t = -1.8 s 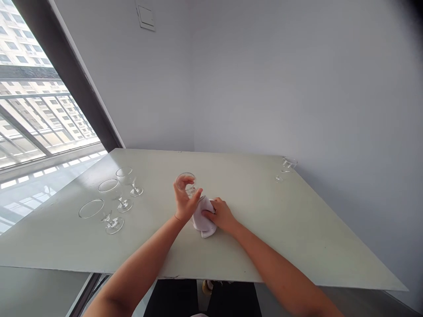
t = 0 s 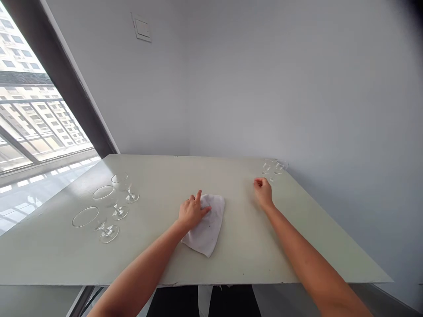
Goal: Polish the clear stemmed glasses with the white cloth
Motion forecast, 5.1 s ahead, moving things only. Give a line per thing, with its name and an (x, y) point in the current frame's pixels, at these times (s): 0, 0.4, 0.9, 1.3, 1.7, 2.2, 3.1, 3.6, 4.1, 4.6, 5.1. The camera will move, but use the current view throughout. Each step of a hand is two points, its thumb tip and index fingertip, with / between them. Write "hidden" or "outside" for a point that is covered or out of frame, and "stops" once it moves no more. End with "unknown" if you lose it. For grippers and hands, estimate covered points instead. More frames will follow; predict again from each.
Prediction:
white cloth: (207, 226) (207, 222) (209, 219) (210, 221) (212, 209) (221, 208) (209, 222) (211, 220) (212, 219) stops
clear stemmed glass: (126, 188) (126, 188) (126, 188) (124, 190) (137, 181) (198, 184) (204, 199) (205, 196) (205, 199) stops
left hand: (208, 207)/(201, 192) (201, 195)/(199, 187) (173, 189)/(167, 184) (138, 191)/(116, 194) (143, 182)/(134, 181) (193, 193)/(192, 183) (207, 207)/(202, 189) (199, 201)/(200, 193) (198, 208)/(199, 197) (200, 205)/(200, 204) (203, 202)/(205, 197)
right hand: (253, 183)/(253, 181) (203, 199)/(203, 195) (212, 199)/(211, 196) (212, 200)/(211, 198) (219, 194)/(219, 193) (226, 187)/(222, 190) (206, 213)/(201, 206) (211, 203)/(209, 200) (211, 203)/(209, 203) (214, 207)/(211, 203) (215, 203)/(212, 200)

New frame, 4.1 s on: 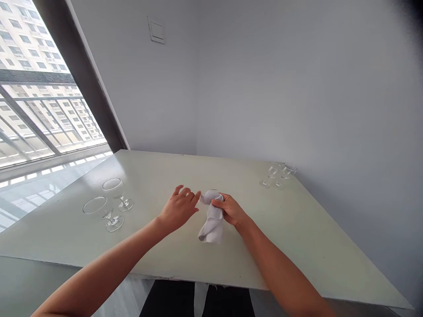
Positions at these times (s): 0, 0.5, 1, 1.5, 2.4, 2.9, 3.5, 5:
white cloth: (212, 218) (216, 220) (214, 217) (211, 216) (208, 193) (221, 192) (222, 197) (205, 193)
clear stemmed glass: (207, 197) (208, 199) (210, 197) (208, 195) (207, 199) (219, 193) (228, 182) (194, 185)
left hand: (199, 206)/(201, 196) (201, 203)/(201, 202) (205, 200)/(207, 195) (204, 199)/(202, 199) (198, 204)/(197, 210) (213, 199)/(213, 192) (216, 190)/(220, 185) (198, 183)/(198, 187)
right hand: (212, 202)/(210, 202) (215, 207)/(212, 203) (216, 203)/(213, 199) (211, 211)/(207, 201) (205, 210)/(198, 201) (227, 185)/(225, 187) (223, 189)/(218, 190) (202, 212)/(196, 201)

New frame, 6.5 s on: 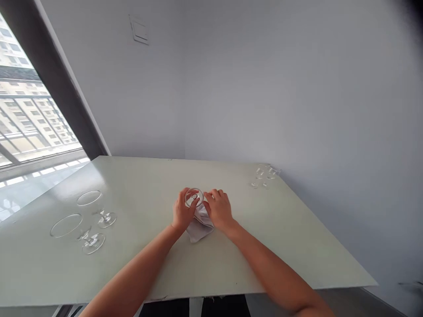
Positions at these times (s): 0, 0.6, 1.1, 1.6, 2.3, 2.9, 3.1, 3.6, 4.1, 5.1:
white cloth: (200, 225) (204, 227) (203, 226) (198, 225) (201, 226) (215, 229) (215, 228) (220, 203) (194, 196) (203, 204)
clear stemmed glass: (194, 199) (238, 177) (244, 175) stops
clear stemmed glass: (77, 233) (77, 233) (77, 233) (77, 233) (77, 233) (123, 204) (161, 182) (186, 186) (187, 190) (199, 200)
left hand: (197, 198)/(192, 190) (213, 220)/(211, 210) (211, 214)/(208, 209) (193, 195)/(192, 193) (84, 239)/(44, 248) (137, 205)/(126, 201) (169, 187)/(162, 183) (189, 191)/(184, 182) (184, 193)/(182, 183) (197, 205)/(199, 202)
right hand: (206, 201)/(204, 197) (234, 182)/(233, 188) (240, 180)/(241, 184) (200, 227)/(200, 216) (209, 212)/(211, 216) (218, 202)/(215, 207) (219, 201)/(216, 205) (231, 183)/(229, 186) (191, 192)/(193, 199) (201, 211)/(200, 209)

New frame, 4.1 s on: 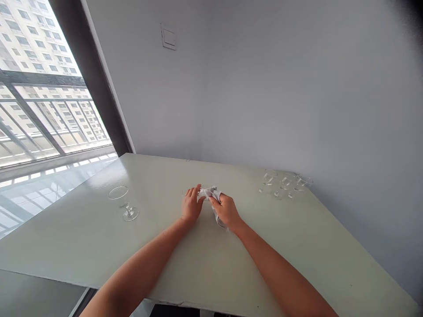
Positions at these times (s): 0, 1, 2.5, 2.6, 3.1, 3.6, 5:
white cloth: (214, 202) (224, 212) (237, 216) (238, 210) (251, 185) hidden (213, 226)
clear stemmed glass: (206, 194) (219, 206) (227, 219) (226, 215) (221, 198) (227, 205) (214, 198)
left hand: (202, 196)/(200, 186) (216, 211)/(217, 207) (222, 219)/(221, 230) (221, 214)/(224, 227) (217, 203)/(219, 213) (220, 211)/(222, 213) (215, 204)/(215, 193)
right hand: (210, 197)/(212, 204) (222, 219)/(220, 216) (244, 227)/(237, 228) (247, 218)/(239, 219) (245, 203)/(242, 196) unknown

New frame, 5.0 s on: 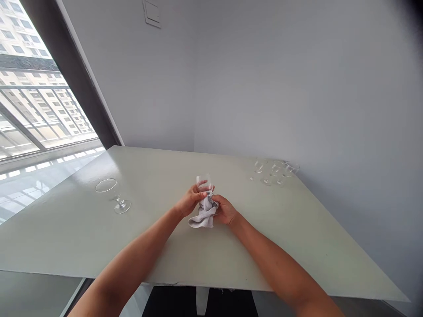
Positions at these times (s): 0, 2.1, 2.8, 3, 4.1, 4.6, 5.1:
white cloth: (205, 213) hidden (206, 228) (206, 228) (206, 227) (226, 211) (227, 219)
clear stemmed glass: (206, 187) (195, 186) (208, 180) (231, 172) (242, 169) stops
left hand: (207, 193)/(207, 183) (203, 188)/(190, 176) (211, 196)/(199, 177) (210, 194)/(202, 181) (200, 186)/(196, 175) (90, 214)/(69, 215) (131, 191)/(124, 190)

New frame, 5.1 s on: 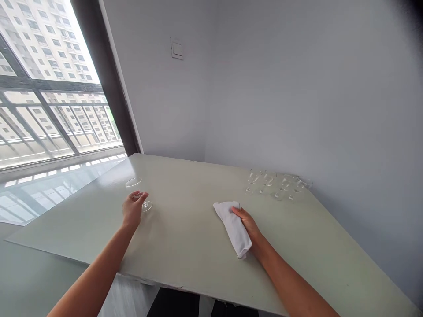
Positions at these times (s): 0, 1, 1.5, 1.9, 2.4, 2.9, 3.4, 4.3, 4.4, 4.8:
white cloth: (233, 227) (211, 212) (211, 216) (217, 224) (218, 218) (212, 219) (226, 205) (221, 196) (218, 194) (207, 185)
clear stemmed glass: (138, 192) (203, 191) (211, 196) (209, 209) (212, 204) (211, 203) (215, 209) (216, 199) (215, 196) (207, 185)
left hand: (149, 193)/(142, 191) (205, 198)/(199, 184) (209, 203)/(209, 190) (209, 212)/(209, 214) (208, 207)/(207, 209) (208, 206)/(207, 202) (211, 214)/(206, 220) (212, 206)/(210, 205) (211, 203)/(209, 200) (206, 201)/(205, 185)
right hand: (233, 208)/(230, 207) (208, 200)/(205, 194) (213, 196)/(213, 200) (215, 216)/(214, 219) (217, 213)/(215, 212) (213, 215)/(210, 214) (232, 212)/(226, 212) (226, 191)/(223, 193) (226, 190)/(222, 191) (211, 192)/(206, 191)

